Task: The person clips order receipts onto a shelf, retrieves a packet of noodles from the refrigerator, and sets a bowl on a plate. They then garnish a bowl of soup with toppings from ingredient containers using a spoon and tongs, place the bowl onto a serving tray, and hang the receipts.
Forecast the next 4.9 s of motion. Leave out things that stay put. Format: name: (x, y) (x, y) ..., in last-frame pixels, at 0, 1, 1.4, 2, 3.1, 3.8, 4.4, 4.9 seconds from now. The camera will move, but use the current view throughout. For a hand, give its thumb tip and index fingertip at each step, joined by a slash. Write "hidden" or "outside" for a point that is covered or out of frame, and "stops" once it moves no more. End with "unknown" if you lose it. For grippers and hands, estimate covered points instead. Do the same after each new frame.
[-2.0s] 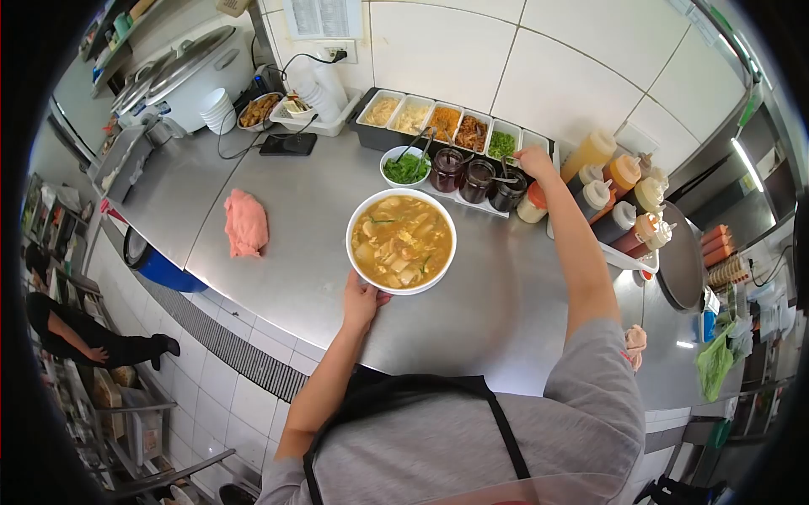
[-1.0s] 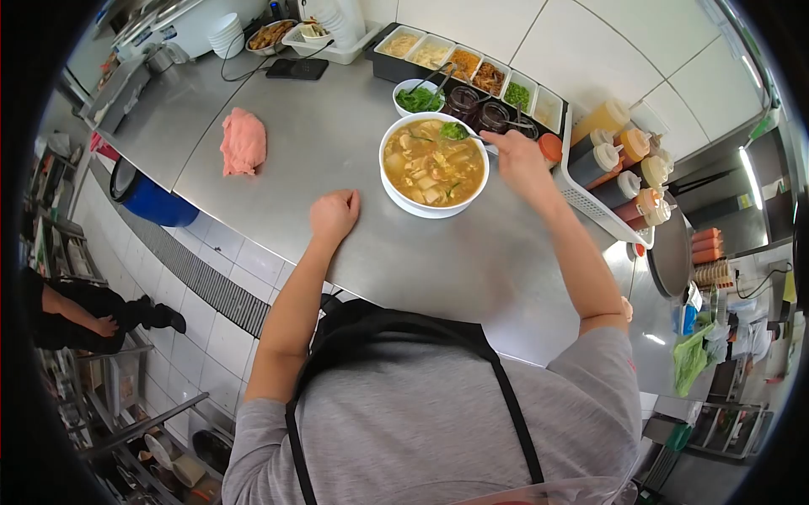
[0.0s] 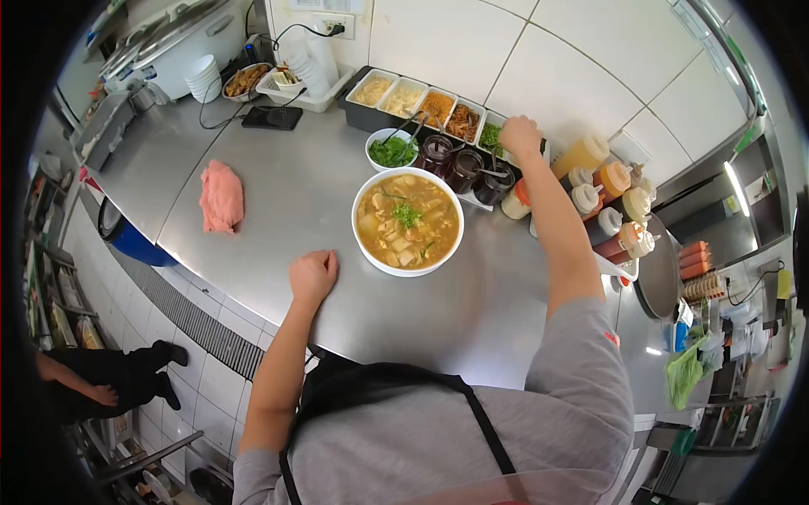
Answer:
white bowl of soup: (407, 222) (406, 222) (405, 221) (406, 222) (406, 222) (366, 233) (358, 230) (356, 229)
white plate: hidden hidden hidden (404, 273) (405, 275) (358, 263) (322, 253) (326, 251)
small metal spoon: hidden hidden (484, 131) (451, 171) (486, 130) hidden hidden hidden
left hand: (332, 249)/(325, 262) (368, 245)/(364, 229) (366, 247)/(361, 228) (366, 246)/(358, 227) (365, 244)/(367, 240) (326, 248)/(328, 242) (322, 240)/(327, 234) (322, 242)/(328, 237)
right hand: (504, 126)/(510, 126) (482, 126)/(485, 127) (485, 126)/(482, 127) (476, 174)/(470, 173) (510, 142)/(505, 140) (455, 108)/(463, 103) (419, 124)/(415, 107) (334, 82)/(353, 64)

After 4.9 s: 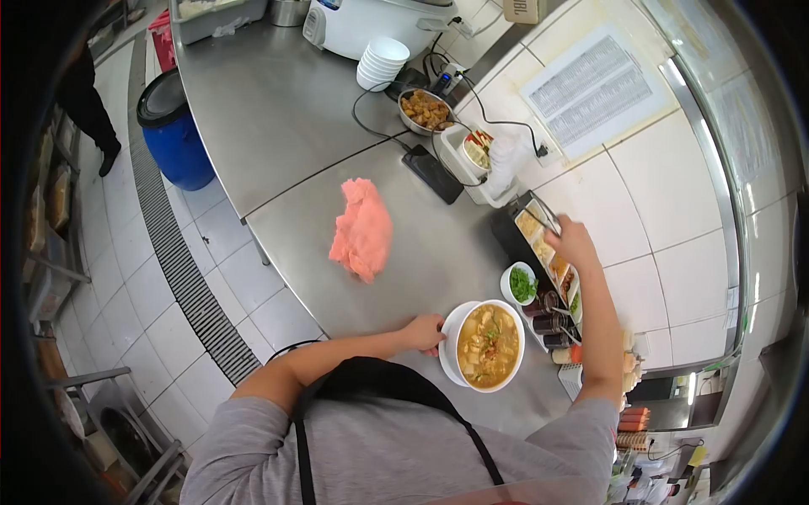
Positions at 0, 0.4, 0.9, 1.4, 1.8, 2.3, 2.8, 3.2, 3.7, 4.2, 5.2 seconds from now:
white plate: (449, 346) (449, 341) (447, 342) (450, 340) (447, 336) (447, 336) (447, 343) (449, 340) (447, 332) (449, 328) (449, 322)
metal tongs: (544, 215) (447, 113) (435, 115) (481, 130) (531, 342) (500, 175) (440, 111) (447, 108) (545, 317) (568, 319) (559, 250)
fried topping piece: hidden hidden hidden (463, 117) (511, 341) hidden hidden hidden hidden hidden hidden
fried topping piece: hidden hidden hidden hidden hidden hidden hidden (432, 105) (516, 312) (491, 345) hidden
right hand: (545, 230)/(558, 219) (447, 114)/(461, 113) (437, 118)/(450, 115) (491, 137)/(496, 138) (546, 348)/(548, 338) (515, 189)/(521, 181) (440, 109)/(454, 103) (453, 112)/(466, 110) (548, 338)/(552, 327) (571, 340)/(579, 325) (576, 271)/(585, 261)

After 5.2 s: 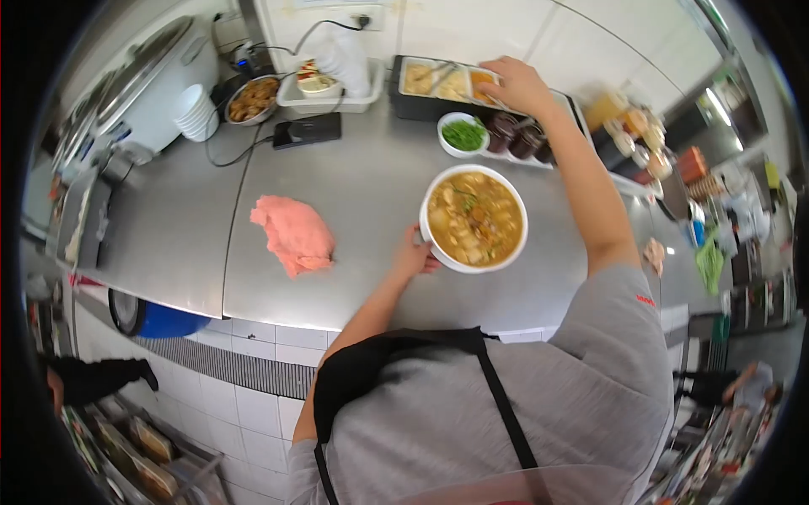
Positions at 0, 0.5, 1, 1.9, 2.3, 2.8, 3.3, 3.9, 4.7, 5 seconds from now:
white bowl of soup: (474, 218) (479, 221) (563, 243) (625, 253) (647, 257) (677, 227) (673, 189) stops
white plate: (425, 227) (510, 255) (575, 277) (631, 239) (651, 223) (674, 256) (672, 213) (665, 200) stops
left hand: (432, 239)/(424, 223) (447, 237)/(448, 223) (543, 269)/(541, 255) (611, 265)/(603, 254) (645, 278)/(638, 270) (673, 247)/(666, 237) (670, 199)/(662, 189) (667, 198)/(664, 190) (619, 253)/(618, 251) (622, 254)/(621, 250)
right hand: (482, 82)/(485, 64) (609, 311)/(610, 310) (642, 312)/(641, 311) (654, 227)/(638, 233) (663, 221)/(647, 228) (690, 202)/(680, 208) (684, 173)/(675, 176) (694, 148)/(694, 139) (692, 34)/(699, 18) (694, 42)/(702, 28)

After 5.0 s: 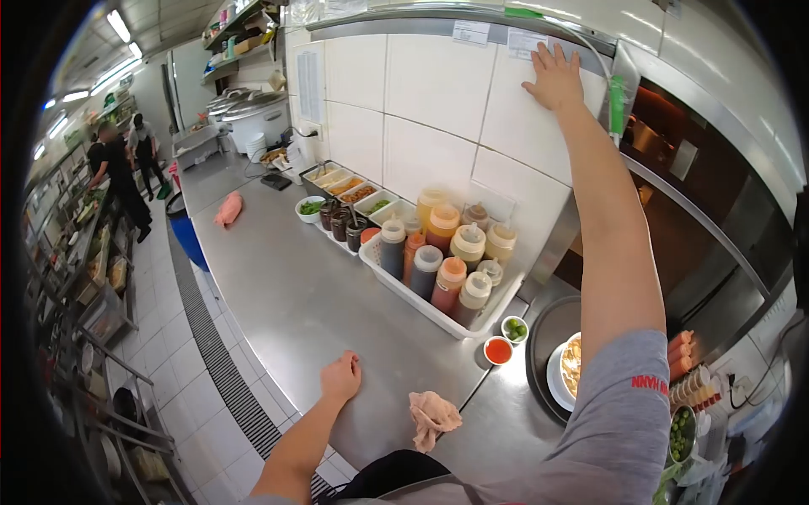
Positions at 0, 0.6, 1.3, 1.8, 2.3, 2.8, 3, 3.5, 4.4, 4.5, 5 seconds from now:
serving spoon with brown handle: hidden hidden hidden hidden hidden hidden hidden hidden (264, 391) (271, 416) (502, 481)
small pale pink rag: (434, 418) (434, 418) (434, 418) (434, 418) (434, 418) (349, 396) (324, 378) (330, 374) (332, 373) (339, 388) (339, 388)
paper order receipt: (525, 44) (572, 60) (569, 55) (572, 57) hidden hidden hidden hidden hidden hidden hidden
left hand: (354, 361)/(354, 356) (353, 360)/(353, 358) (352, 361)/(353, 358) (355, 361)/(354, 358) (328, 368)/(328, 363) (296, 413)/(299, 413) (296, 389)/(303, 387) (282, 356)/(290, 355) (244, 382)/(250, 380) (259, 406)/(261, 406) (445, 501)/(448, 492)
right hand: (530, 80)/(538, 48) (574, 106)/(584, 69) (571, 97)/(577, 63) (573, 107)/(576, 73) (384, 383)/(387, 378) (324, 412)/(333, 387) (304, 404)/(310, 380) (305, 401)/(311, 379) (305, 398)/(308, 375) (304, 427)/(302, 411) (507, 479)/(516, 465)

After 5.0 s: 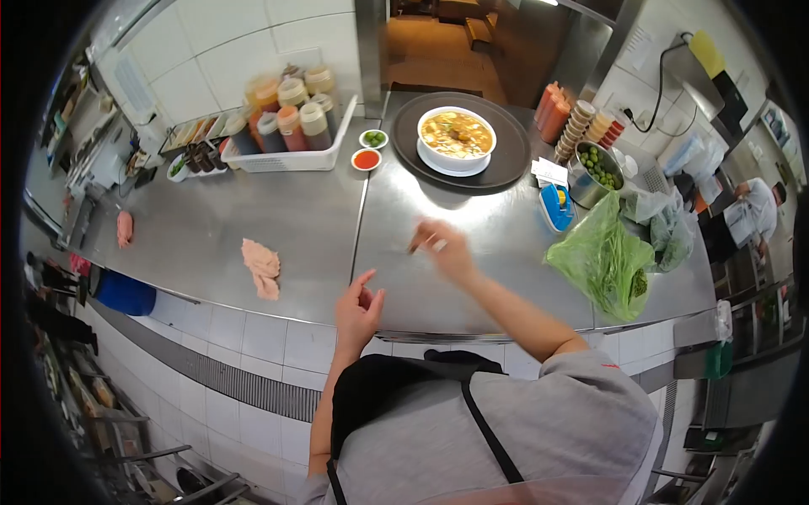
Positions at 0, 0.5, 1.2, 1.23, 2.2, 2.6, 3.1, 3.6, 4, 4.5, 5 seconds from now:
serving spoon with brown handle: (417, 244) (495, 150) stops
small white sauce dish: hidden (621, 157) (620, 156) (619, 155) (607, 1) outside outside (672, 152) (651, 172) (618, 156) (616, 154)
left hand: (379, 289)/(375, 278) (404, 280)/(400, 282) (403, 278)/(401, 282) (402, 279)/(399, 283) (399, 283)/(395, 287) (395, 288)/(391, 289) (396, 287)/(392, 288) (396, 282)/(388, 285) (491, 306)/(485, 318) (547, 288)/(542, 294) (547, 289)/(542, 294)
right hand: (422, 241)/(417, 221) (509, 142)/(510, 144) (616, 158)/(617, 160) (615, 157)/(615, 160) (613, 4)/outside outside outside (683, 158)/(678, 148) (656, 178)/(655, 171) (625, 157)/(621, 157) (766, 141)/(766, 133)

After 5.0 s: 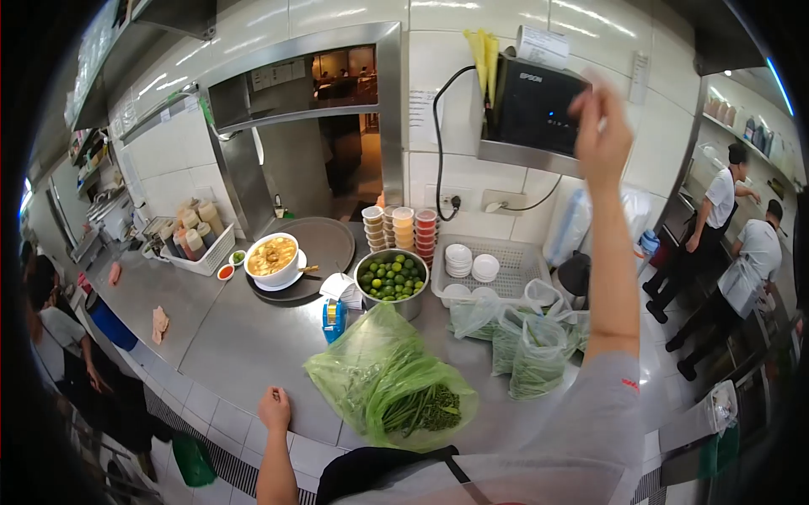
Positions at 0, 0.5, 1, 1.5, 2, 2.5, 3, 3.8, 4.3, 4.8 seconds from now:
paper order receipt: (544, 47) (529, 40) (351, 308) (366, 372) (339, 350) (205, 370) (137, 263) (180, 127) (190, 129) (180, 121)
paper order receipt: hidden hidden (308, 290) (328, 332) (248, 340) (147, 351) (94, 347) (93, 342) (97, 349) (104, 368)
left hand: (282, 387)/(280, 391) (268, 379)/(268, 383) (283, 333)/(348, 313) (299, 319)/(319, 313) (231, 332)/(239, 326) (140, 346)/(150, 357) (91, 350)/(95, 357) (92, 351)/(94, 351) (97, 358)/(99, 362) (108, 382)/(109, 379)
right hand: (587, 97)/(581, 78) (551, 28)/(551, 32) (359, 300)/(346, 277) (385, 363)/(376, 348) (335, 330)/(328, 328) (190, 356)/(190, 359) (133, 256)/(136, 259) (169, 123)/(169, 119) (176, 126)/(178, 120) (167, 120)/(171, 114)

